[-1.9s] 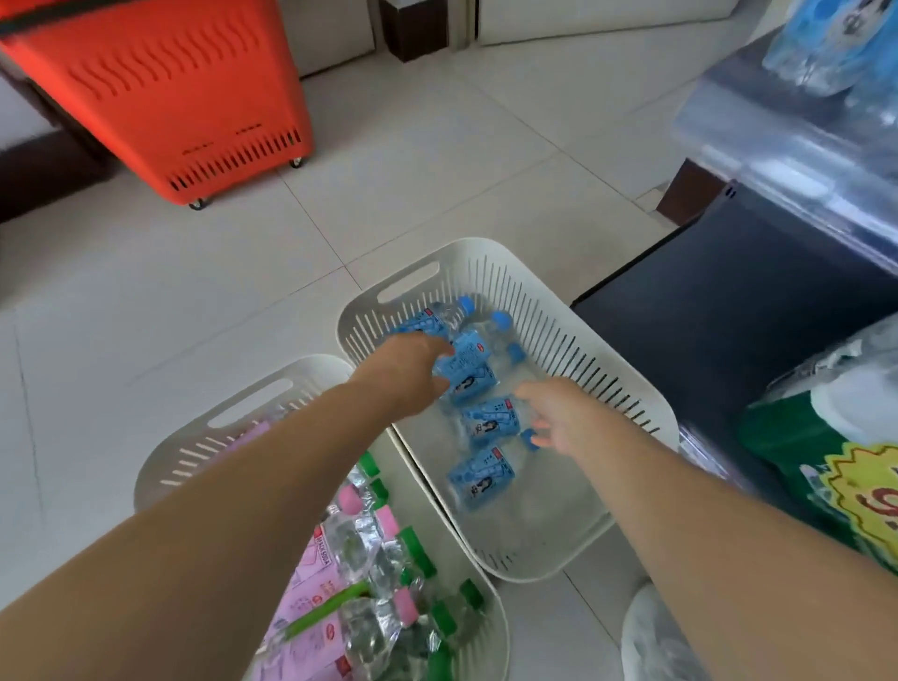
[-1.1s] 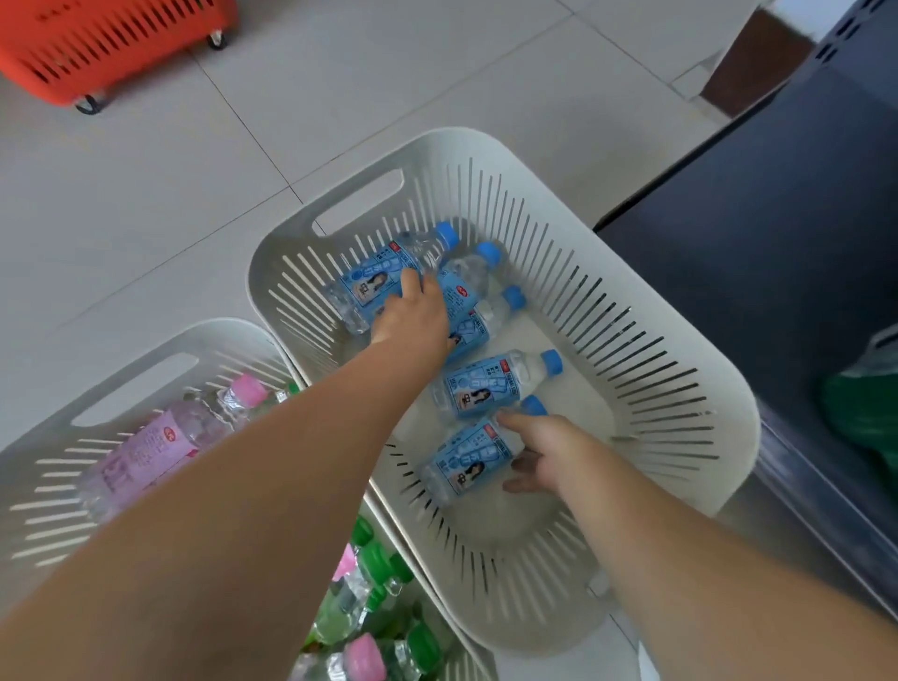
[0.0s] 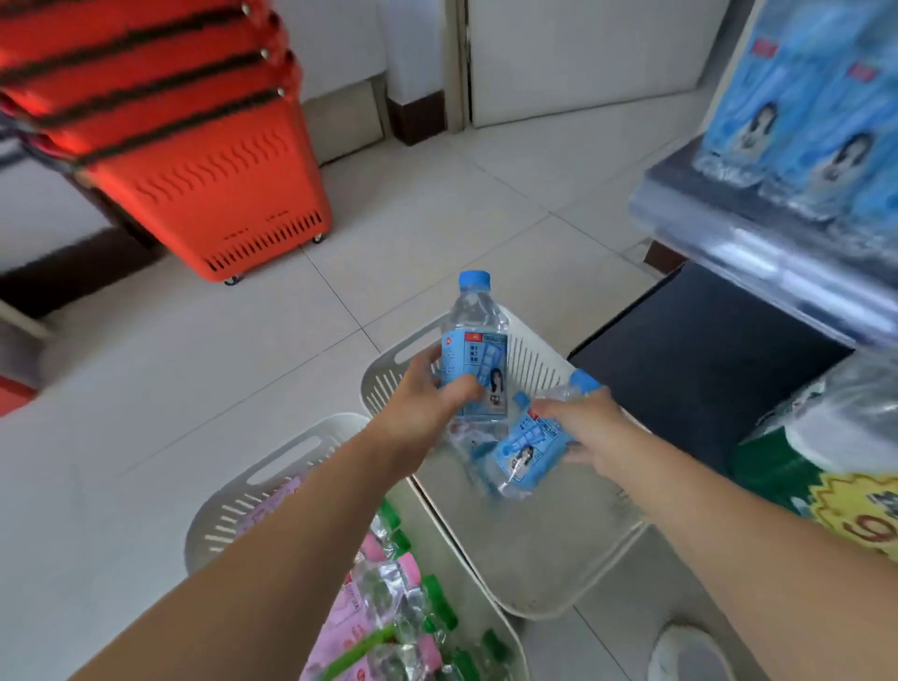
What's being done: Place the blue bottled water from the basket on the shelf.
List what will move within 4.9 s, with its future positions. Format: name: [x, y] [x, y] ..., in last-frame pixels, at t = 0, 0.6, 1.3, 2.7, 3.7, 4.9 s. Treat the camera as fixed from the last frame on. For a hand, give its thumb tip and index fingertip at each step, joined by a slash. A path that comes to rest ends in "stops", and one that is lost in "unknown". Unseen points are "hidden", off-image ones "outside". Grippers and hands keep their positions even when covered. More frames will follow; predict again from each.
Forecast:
blue-label water bottle: [474, 358] [715, 403] hidden outside outside outside
blue-label water bottle: [535, 441] outside hidden outside outside outside
left hand: [486, 391]/[466, 353] outside/[658, 335] outside outside [575, 444]/[556, 451] [491, 434]/[480, 410]
right hand: [528, 406]/[556, 396] outside outside outside [878, 490]/[876, 382] [503, 444]/[524, 467]

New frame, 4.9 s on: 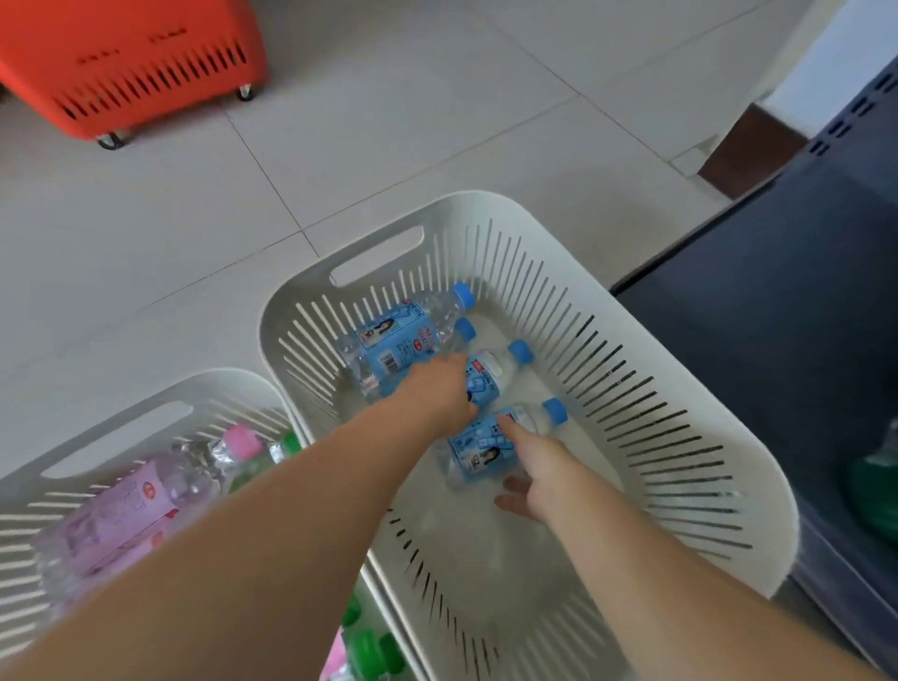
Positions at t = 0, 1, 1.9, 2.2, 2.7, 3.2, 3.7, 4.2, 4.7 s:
blue-label water bottle: [480, 381] [489, 362] hidden hidden hidden hidden hidden hidden hidden
blue-label water bottle: [494, 441] [547, 464] hidden hidden hidden hidden hidden hidden hidden
left hand: [477, 403]/[462, 364] [508, 413]/[464, 323] unknown
right hand: [492, 417]/[517, 444] [515, 453]/[554, 429] unknown

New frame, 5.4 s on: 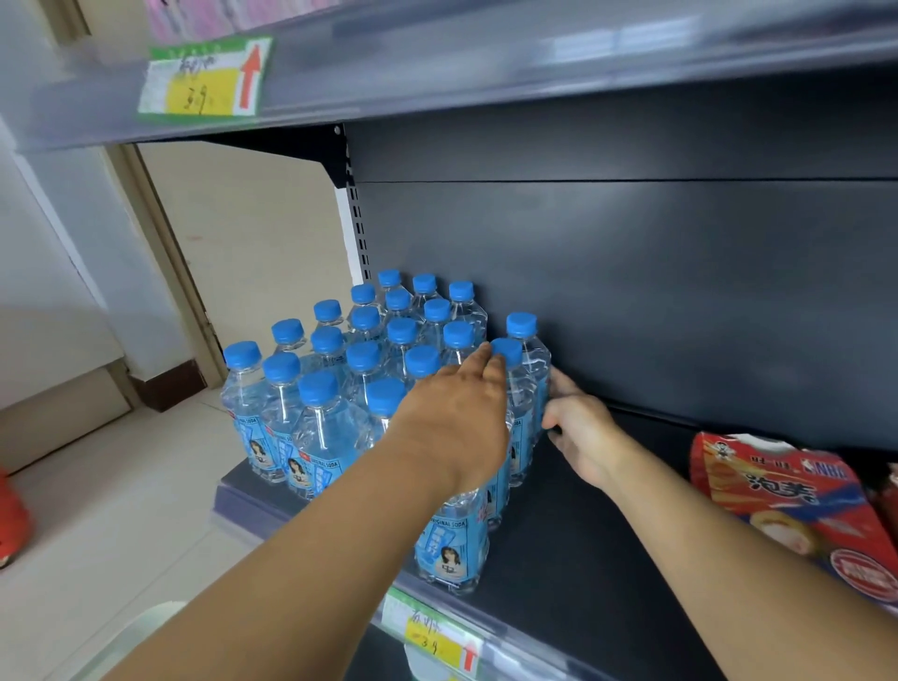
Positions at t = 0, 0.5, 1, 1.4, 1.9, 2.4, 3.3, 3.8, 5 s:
blue-label water bottle: [529, 372] [526, 366] [495, 329] [490, 325] [488, 327] hidden hidden hidden hidden
left hand: [497, 403]/[500, 333] [495, 402]/[497, 330] [494, 456]/[470, 349] [488, 495]/[472, 352] [487, 497]/[473, 356] [353, 542]/[337, 426] outside outside outside
right hand: [549, 432]/[519, 365] [510, 349]/[515, 339] [484, 332]/[490, 326] [474, 312]/[477, 290] [472, 309]/[476, 293] [372, 341]/[363, 300] outside outside outside

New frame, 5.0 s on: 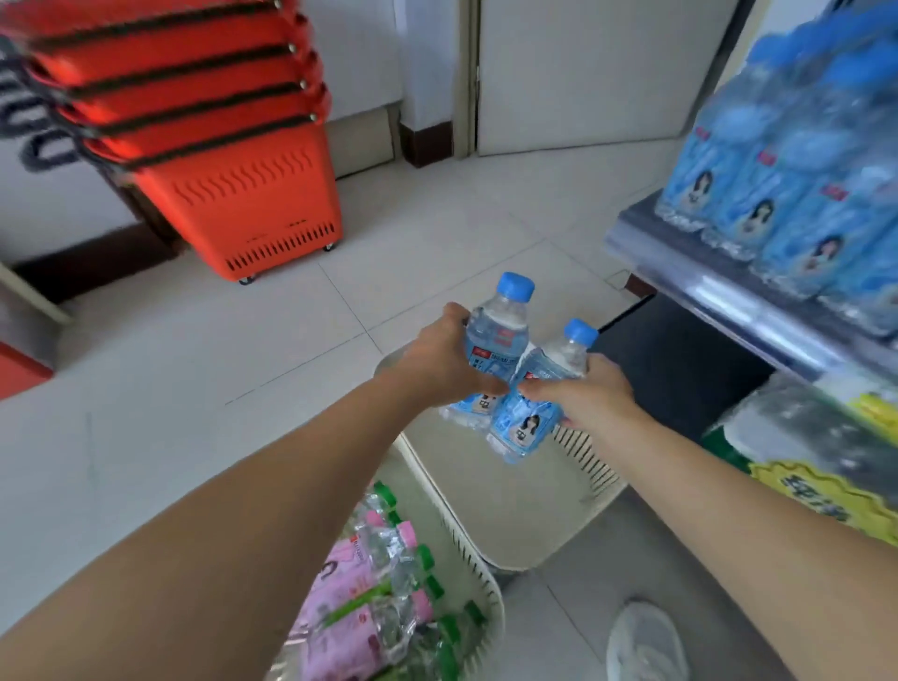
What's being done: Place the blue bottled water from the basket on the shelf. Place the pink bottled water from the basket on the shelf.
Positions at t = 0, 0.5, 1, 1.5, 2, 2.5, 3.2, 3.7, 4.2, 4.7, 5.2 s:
blue-label water bottle: [491, 351] [610, 255] [886, 302] outside outside outside outside outside outside outside outside
blue-label water bottle: [537, 397] outside outside outside outside outside outside outside stops
left hand: [507, 392]/[475, 328] [761, 357]/[636, 203] outside outside outside outside outside outside outside [893, 378]/outside [514, 435]/[523, 408]
right hand: [514, 388]/[544, 369] [873, 343]/outside outside outside outside outside outside outside outside outside [861, 454]/outside

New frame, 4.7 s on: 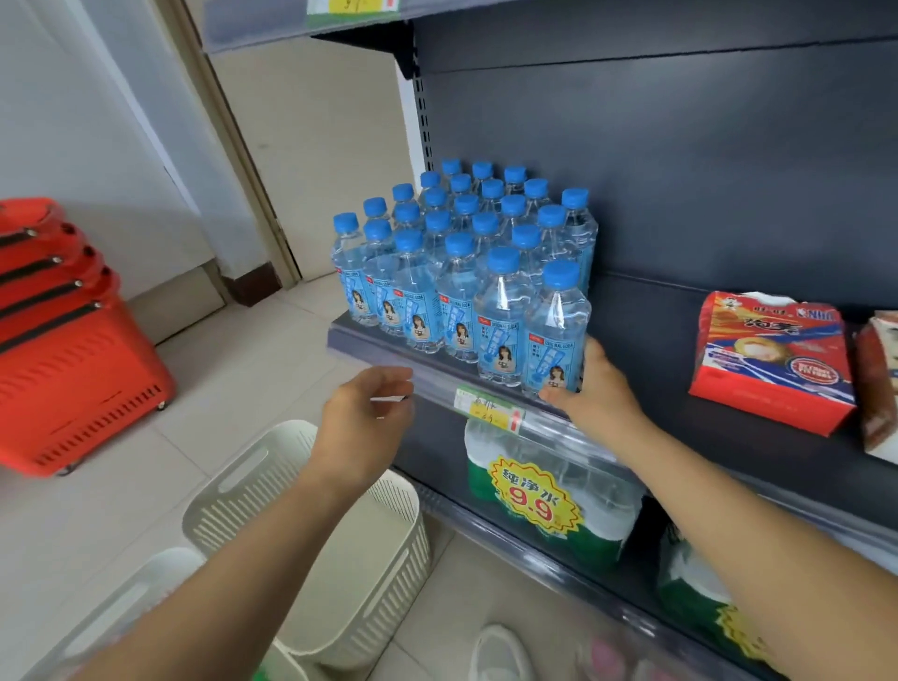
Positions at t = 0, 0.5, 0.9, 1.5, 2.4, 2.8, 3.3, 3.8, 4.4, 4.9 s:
pink-label water bottle: hidden outside outside outside [138, 672] [74, 654] [67, 617] outside [162, 433] outside
pink-label water bottle: hidden outside outside outside outside [121, 673] [133, 597] [86, 522] [229, 422] outside
left hand: [401, 402]/[415, 371] [188, 533]/[202, 508] [118, 664]/[134, 636] outside outside [54, 657]/[114, 649] [31, 636]/[144, 606] outside/[114, 546] [158, 444]/[197, 429] outside
right hand: [540, 391]/[565, 332] [384, 456]/[398, 390] [224, 615]/[231, 555] outside outside [156, 581]/[163, 554] [150, 488]/[178, 471] [108, 512]/[109, 502] [249, 423]/[274, 370] outside

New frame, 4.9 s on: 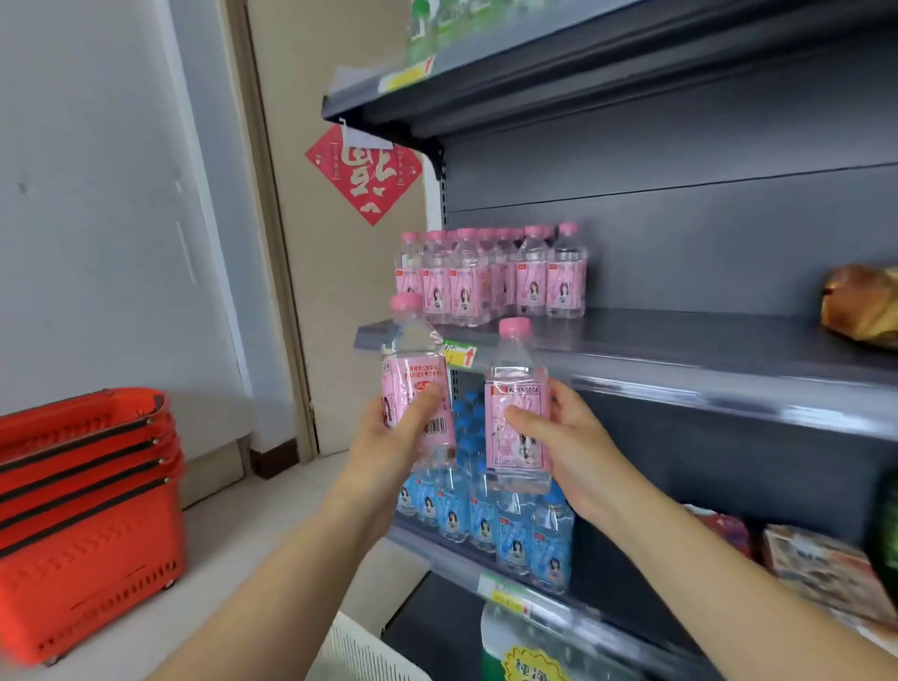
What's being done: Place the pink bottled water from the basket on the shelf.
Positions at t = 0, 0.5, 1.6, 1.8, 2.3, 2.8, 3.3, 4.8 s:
pink-label water bottle: [417, 386] [433, 243] [388, 281] [388, 281] [378, 282] [378, 282] [378, 282] hidden
pink-label water bottle: [516, 410] [546, 260] [466, 285] [461, 282] [454, 282] [457, 283] [412, 283] hidden
left hand: [442, 387]/[434, 385] [465, 247]/[449, 257] [406, 314]/[387, 291] [408, 311]/[387, 295] [401, 308]/[372, 293] [397, 306]/[376, 290] [395, 308]/[377, 290] outside
right hand: [500, 412]/[512, 377] [527, 264]/[550, 238] [458, 292]/[488, 260] [452, 292]/[481, 260] [446, 295]/[478, 261] [456, 304]/[468, 289] [408, 292]/[433, 278] outside

